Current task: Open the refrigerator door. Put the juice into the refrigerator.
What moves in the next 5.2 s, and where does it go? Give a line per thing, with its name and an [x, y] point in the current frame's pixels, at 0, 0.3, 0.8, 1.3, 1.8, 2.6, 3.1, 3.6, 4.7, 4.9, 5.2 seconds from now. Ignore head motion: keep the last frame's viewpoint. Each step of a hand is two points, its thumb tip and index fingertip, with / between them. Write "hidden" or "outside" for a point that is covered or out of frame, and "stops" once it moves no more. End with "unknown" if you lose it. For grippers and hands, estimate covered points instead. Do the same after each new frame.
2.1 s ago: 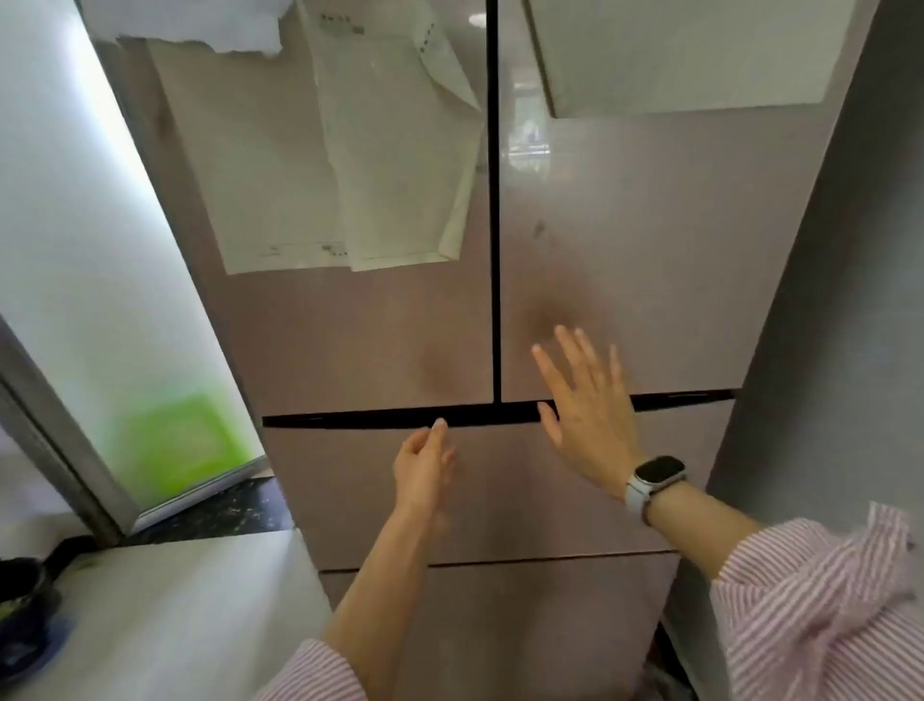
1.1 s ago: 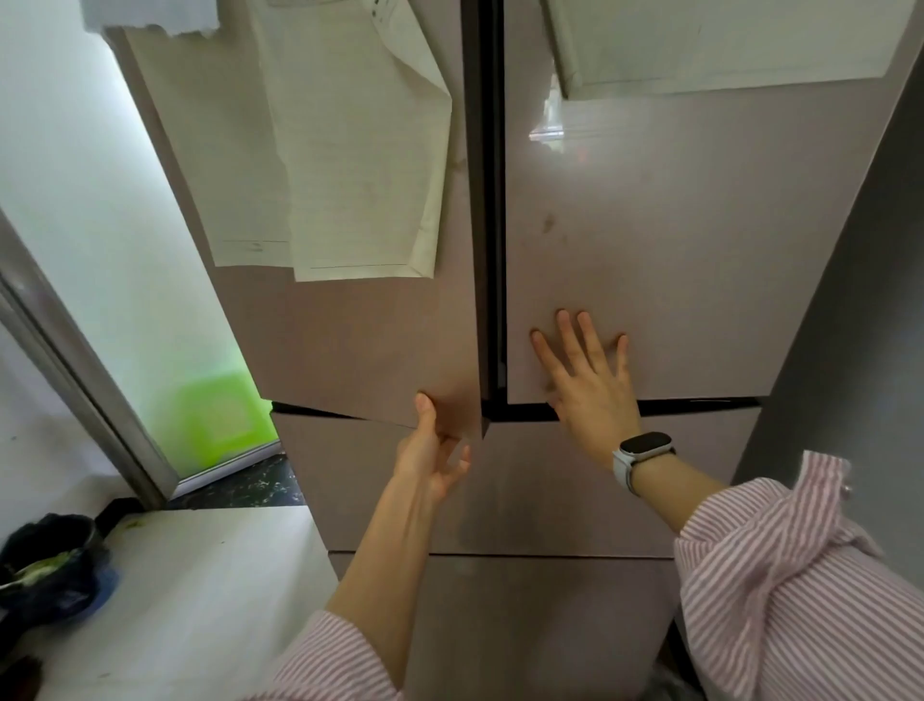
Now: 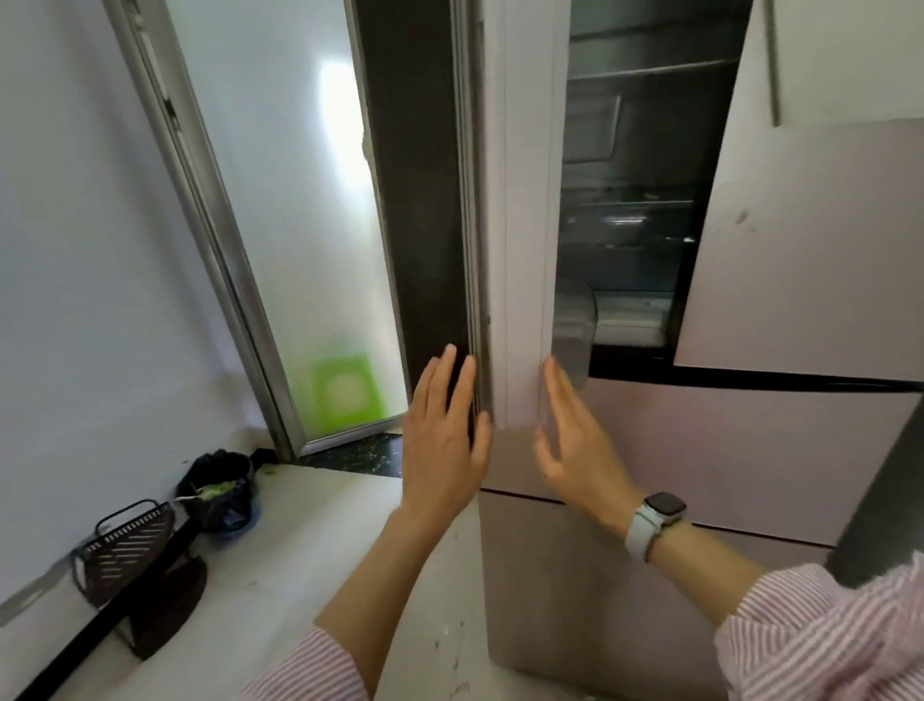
left refrigerator door: [469, 210] [427, 201] [383, 164] [383, 172] [383, 172] hidden hidden hidden hidden hidden hidden
right refrigerator door: [816, 202] [816, 202] [816, 202] [816, 202] [816, 202] outside outside outside hidden hidden hidden
left hand: [481, 410]/[466, 354] [444, 399]/[390, 337] [360, 372]/[328, 311] [513, 331]/[511, 303] [635, 299]/[630, 263] outside outside outside outside outside outside
right hand: [527, 427]/[547, 355] [519, 385]/[522, 320] [436, 360]/[396, 313] [585, 346]/[570, 322] [704, 302]/[699, 271] outside outside outside outside outside outside

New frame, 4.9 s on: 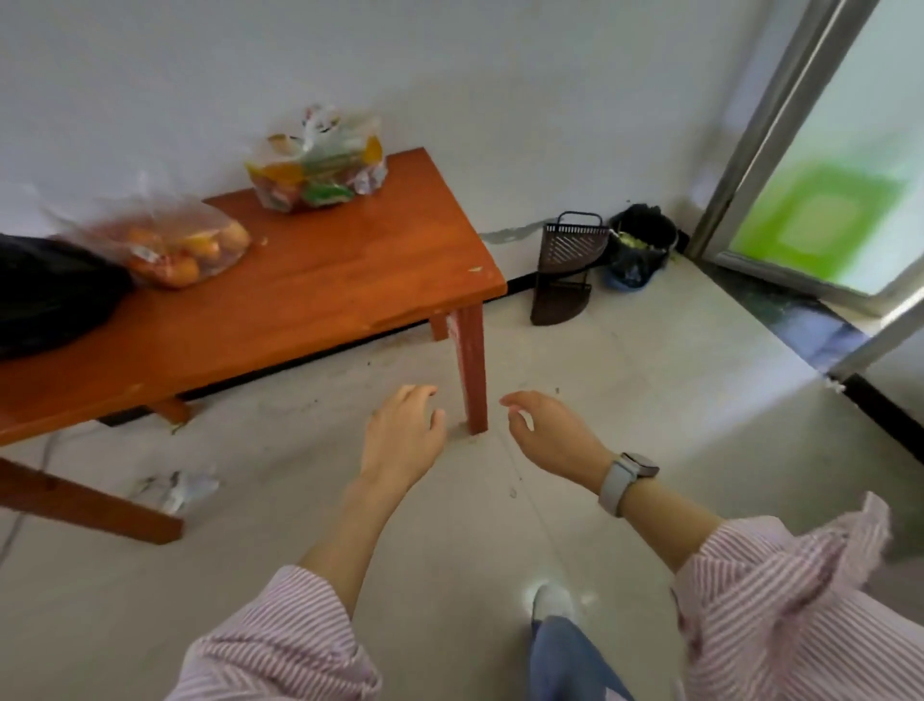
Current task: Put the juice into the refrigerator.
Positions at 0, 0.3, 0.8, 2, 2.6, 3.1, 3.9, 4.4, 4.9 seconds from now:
white plastic bag with red print: [318, 163] [318, 163] [318, 163] [316, 150] [310, 149] [308, 143] [310, 145] [314, 157] [294, 137]
left hand: [437, 403]/[432, 382] [378, 275]/[374, 263] [296, 152]/[295, 141] [237, 152]/[244, 166] [240, 160]/[239, 152] [230, 151]/[231, 149] [230, 159]/[226, 161] [247, 189]/[254, 191] [293, 145]/[289, 136]
right hand: [511, 409]/[500, 398] [441, 276]/[436, 282] [344, 141]/[333, 133] [274, 146]/[277, 135] [263, 157]/[261, 150] [259, 154]/[257, 145] [262, 155]/[260, 149] [265, 157]/[261, 151] [315, 137]/[308, 133]

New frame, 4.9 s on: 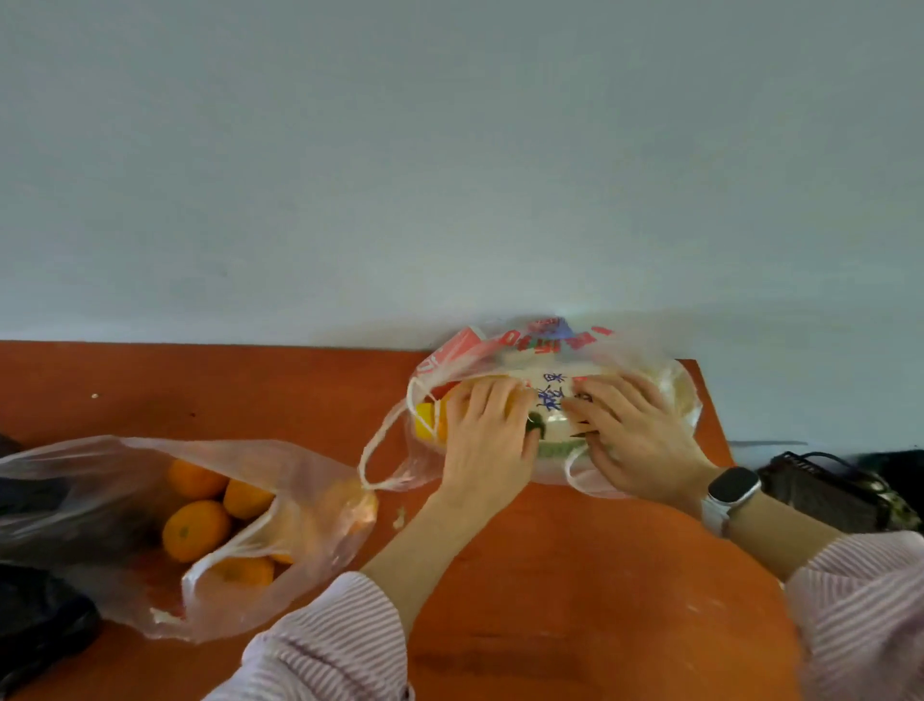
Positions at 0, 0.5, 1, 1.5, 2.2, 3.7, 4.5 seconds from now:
orange juice bottle: [556, 409] [561, 407] [564, 413] [562, 410] [561, 428] outside hidden
left hand: [535, 432]/[529, 398] [640, 438]/[607, 346] [635, 445]/[596, 371] [558, 473]/[554, 357] [524, 461]/[548, 370] unknown
right hand: [587, 433]/[568, 400] [695, 408]/[684, 402] [684, 433]/[664, 409] [600, 461]/[606, 361] [555, 469]/[577, 373] unknown

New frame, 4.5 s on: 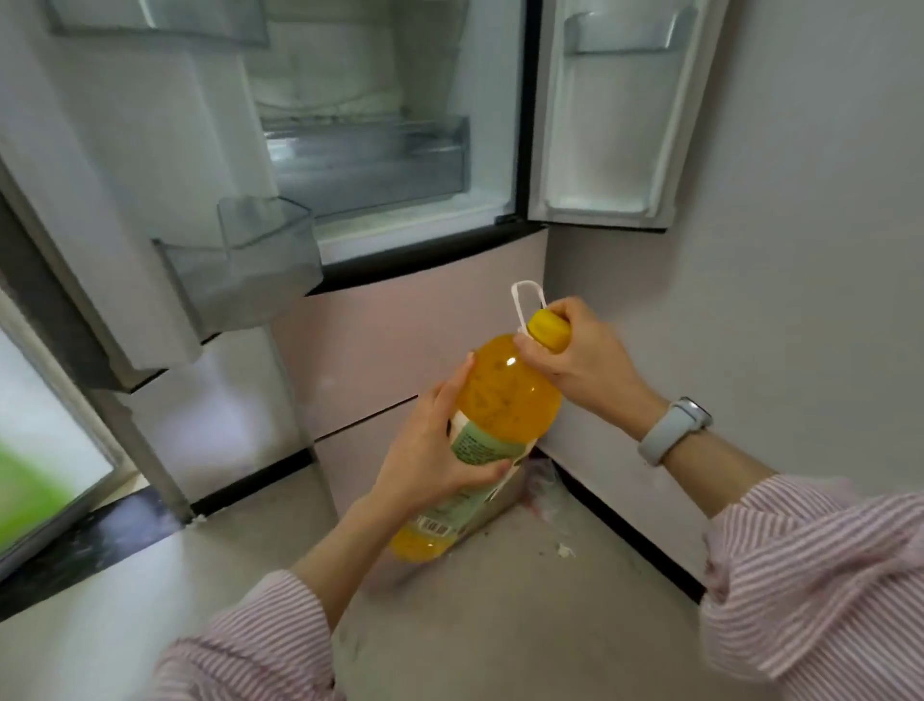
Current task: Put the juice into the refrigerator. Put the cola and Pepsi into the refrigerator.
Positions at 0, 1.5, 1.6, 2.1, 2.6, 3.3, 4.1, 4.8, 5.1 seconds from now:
orange juice bottle: [484, 434] outside outside outside outside outside outside hidden hidden
left hand: [517, 463]/[472, 351] outside outside outside outside outside [404, 18]/outside [364, 437]/[340, 436] outside
right hand: [507, 333]/[535, 317] outside outside outside outside outside [436, 14]/outside [396, 379]/[380, 384] [278, 625]/[250, 642]

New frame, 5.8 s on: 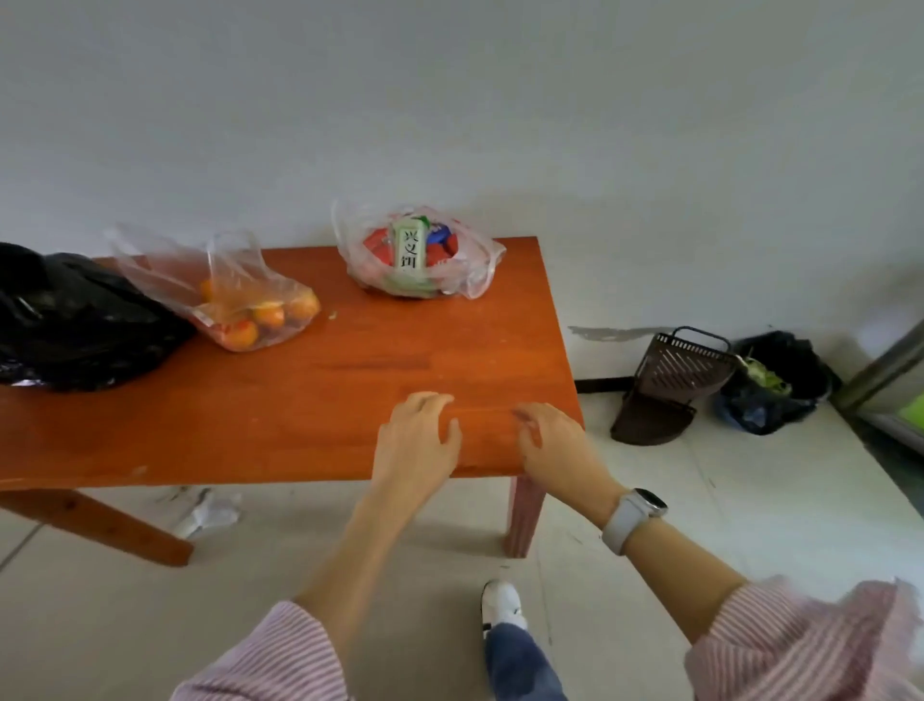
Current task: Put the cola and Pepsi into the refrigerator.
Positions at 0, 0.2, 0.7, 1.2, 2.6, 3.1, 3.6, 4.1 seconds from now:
white plastic bag with red print: [419, 253] [419, 253] [419, 253] [414, 254] [400, 231] [418, 252] stops
red cola can: [384, 254] [384, 254] [384, 254] [378, 264] [359, 249] [377, 255] [385, 264] [382, 266]
left hand: [451, 416]/[449, 392] [426, 303]/[423, 289] [395, 217]/[396, 210] [375, 275]/[361, 254] [369, 253]/[353, 229] [389, 250]/[369, 237] [396, 261]/[377, 246] [393, 265]/[376, 246]
right hand: [521, 419]/[508, 406] [483, 306]/[474, 297] [433, 222]/[431, 222] [435, 269]/[444, 251] [378, 249]/[376, 231] [429, 274]/[452, 251] [434, 277]/[455, 259] [423, 268]/[451, 249]

